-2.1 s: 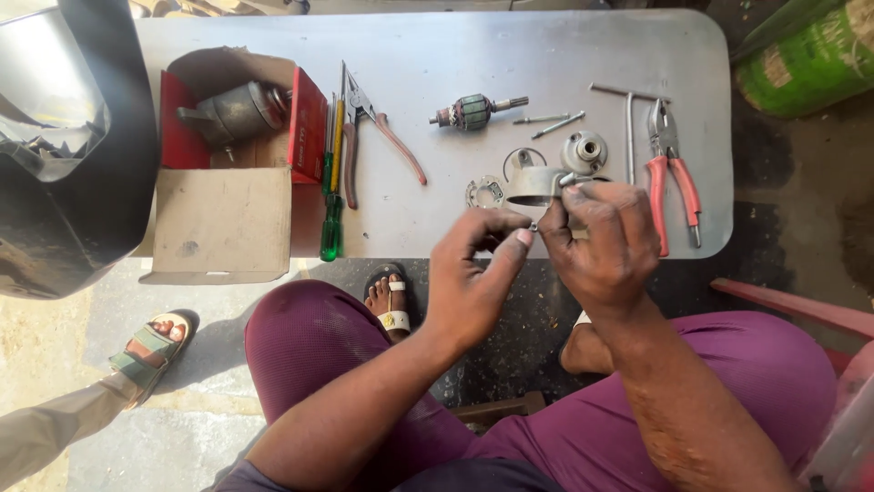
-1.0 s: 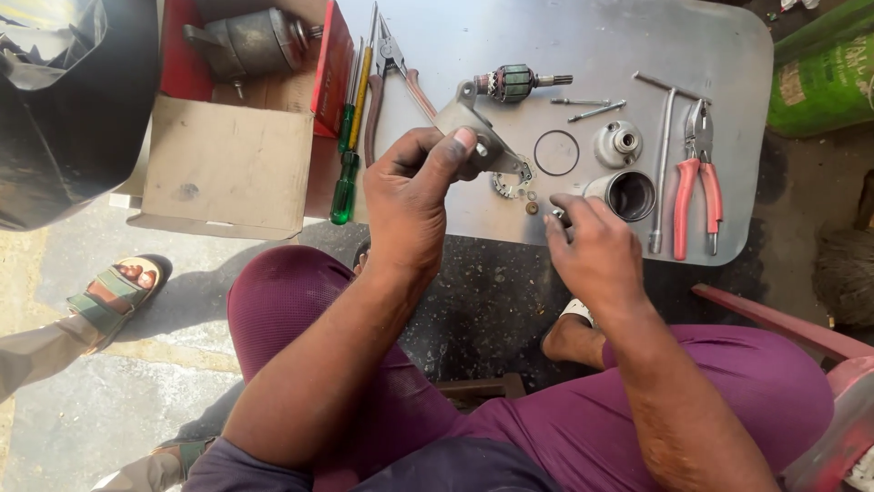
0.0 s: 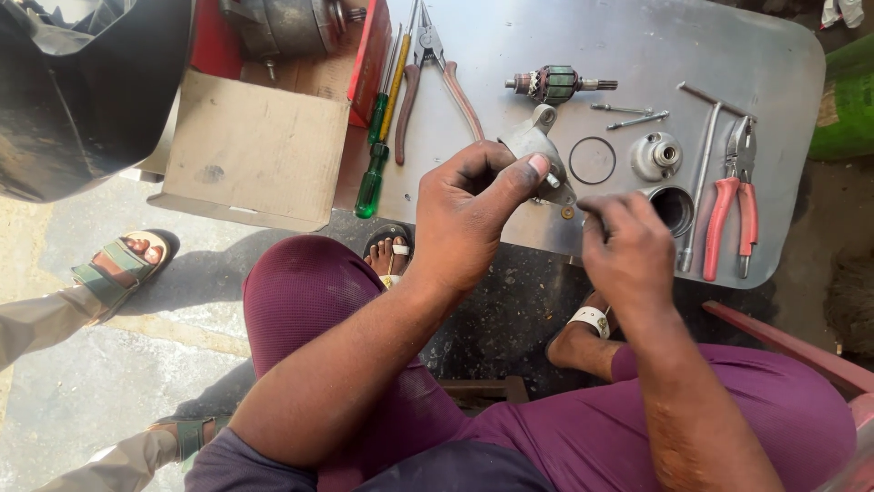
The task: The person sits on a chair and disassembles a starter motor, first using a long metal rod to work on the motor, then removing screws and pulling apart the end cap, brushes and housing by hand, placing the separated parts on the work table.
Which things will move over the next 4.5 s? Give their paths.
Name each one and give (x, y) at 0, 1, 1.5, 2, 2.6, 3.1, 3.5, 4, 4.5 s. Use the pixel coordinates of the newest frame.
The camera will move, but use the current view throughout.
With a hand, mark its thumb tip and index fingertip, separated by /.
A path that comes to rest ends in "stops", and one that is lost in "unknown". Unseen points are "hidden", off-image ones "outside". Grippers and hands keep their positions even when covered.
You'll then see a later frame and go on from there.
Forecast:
grey metal motor end cap: (535, 154) (563, 184) (564, 183) (560, 185) (557, 189) (560, 190) (560, 193) (562, 193) (539, 159)
small brown washer: (567, 212) (600, 210) (594, 217) (585, 216) (576, 210) (576, 212) (581, 213) hidden hidden
left hand: (535, 167)/(533, 182) (569, 194)/(566, 214) (572, 198)/(569, 216) (574, 202)/(565, 222) (566, 199)/(564, 216) (567, 195)/(564, 214) (571, 199)/(566, 221) (573, 207)/(565, 228) (543, 168)/(543, 181)
right hand: (587, 217)/(587, 201) (602, 218)/(619, 217) (590, 224)/(606, 221) (602, 227)/(610, 211) (638, 219)/(640, 195) (629, 227)/(638, 203) (588, 226)/(605, 217) (589, 222)/(604, 203) (584, 223)/(590, 203)

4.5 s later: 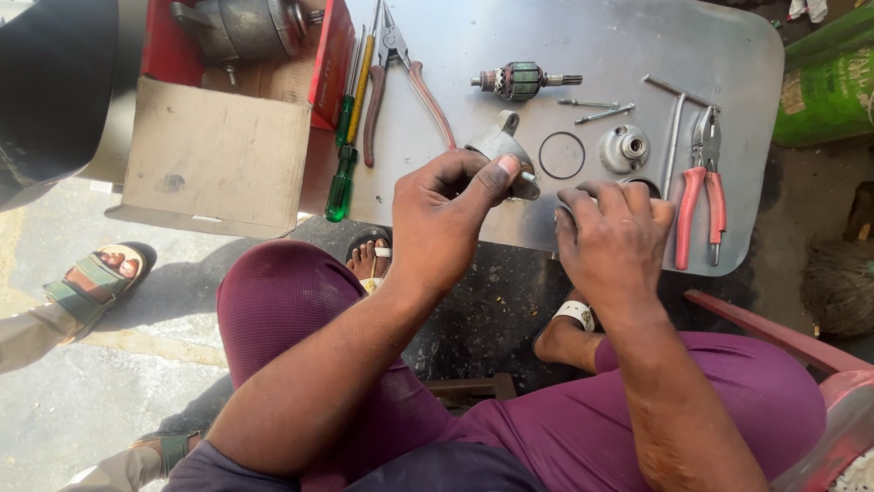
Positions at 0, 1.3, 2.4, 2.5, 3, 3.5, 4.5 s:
grey metal motor end cap: (503, 156) (519, 175) (524, 182) (523, 183) (506, 166) (512, 176) (521, 172)
left hand: (507, 164)/(509, 177) (528, 190)/(523, 206) (533, 196)/(523, 218) (534, 196)/(523, 214) (516, 178)/(513, 194) (530, 193)/(518, 201) (540, 200)/(525, 200)
right hand: (556, 217)/(560, 198) (554, 216)/(559, 195) (546, 224)/(556, 205) (547, 219)/(558, 200) (562, 232)/(557, 215) (549, 222)/(564, 204) (600, 203)/(581, 201)

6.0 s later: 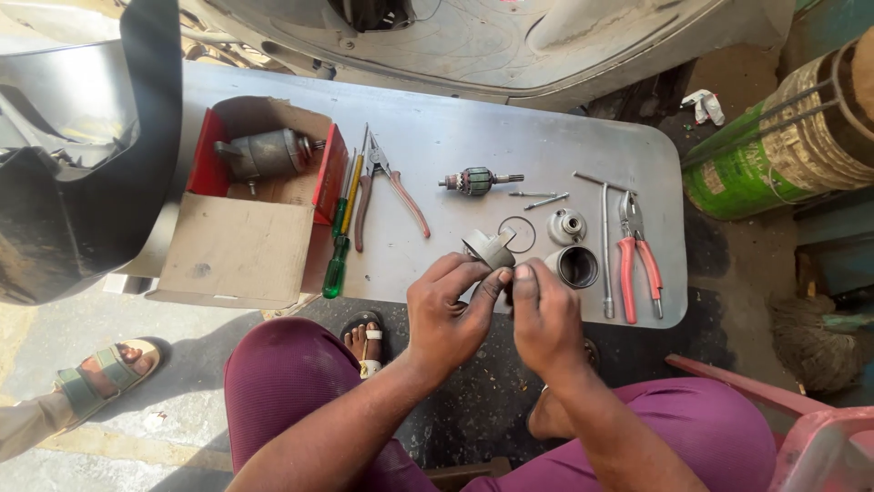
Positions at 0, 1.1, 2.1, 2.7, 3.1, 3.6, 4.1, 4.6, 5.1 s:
grey metal motor end cap: (489, 251) (488, 248) (482, 268) (482, 269) (482, 268) (490, 265) (489, 261) stops
left hand: (500, 271)/(491, 272) (500, 271)/(491, 268) (492, 264)/(481, 236) (496, 266)/(473, 231) (488, 268)/(479, 229) (484, 270)/(490, 219) (485, 268)/(484, 214) (489, 274)/(493, 216) (476, 261)/(483, 212)
right hand: (523, 271)/(523, 273) (523, 264)/(504, 281) (519, 280)/(515, 268) (515, 277)/(513, 266) (526, 265)/(522, 269) (509, 284)/(509, 260) (505, 279)/(511, 257) (493, 281)/(517, 271) (502, 276)/(517, 261)

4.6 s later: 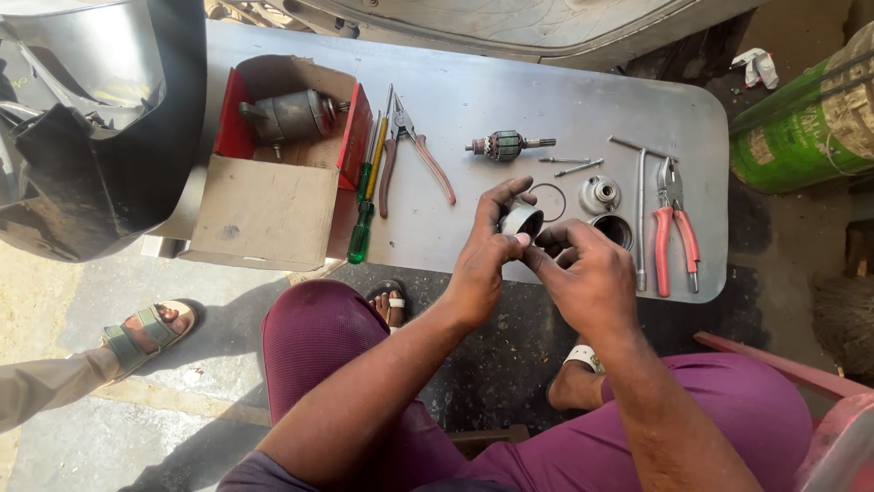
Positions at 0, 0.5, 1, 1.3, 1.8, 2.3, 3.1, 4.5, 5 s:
grey metal motor end cap: (520, 223) (513, 224) (512, 219) (513, 225) (518, 218) (531, 232) (501, 229) (511, 240) (513, 241)
left hand: (514, 241)/(519, 181) (500, 228)/(509, 177) (502, 224)/(508, 179) (509, 229)/(512, 178) (508, 229)/(513, 174) (531, 255)/(536, 193) (515, 221)/(510, 171) (531, 233)/(529, 185) (519, 251)/(544, 198)
right hand: (517, 250)/(543, 240) (527, 245)/(544, 229) (530, 241)/(533, 217) (522, 256)/(530, 220) (534, 236)/(555, 214) (539, 229)/(547, 226) (550, 235)/(555, 211) (552, 232)/(549, 235) (553, 237)/(520, 230)

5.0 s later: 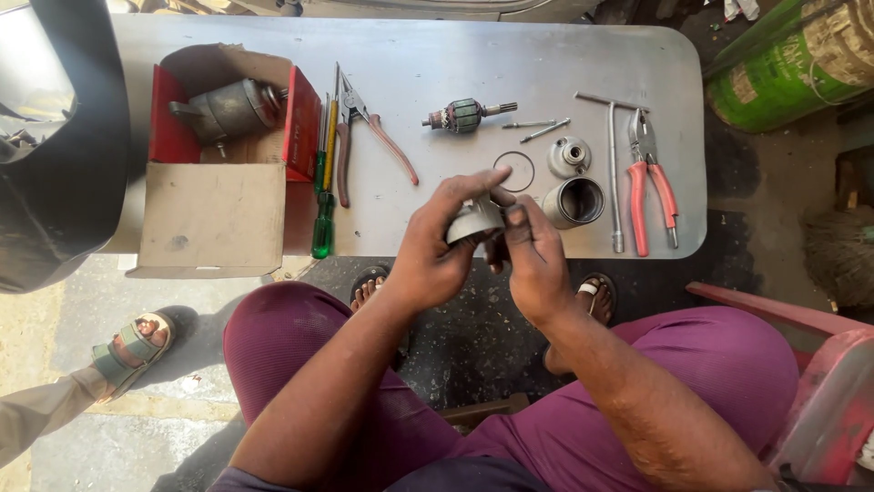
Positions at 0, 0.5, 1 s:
grey metal motor end cap: (475, 220) (396, 178) (363, 181)
left hand: (485, 229)/(502, 171) (395, 161)/(377, 126) (336, 147)/(350, 134)
right hand: (518, 211)/(486, 206) (667, 153)/(672, 153) (650, 177)/(669, 165)

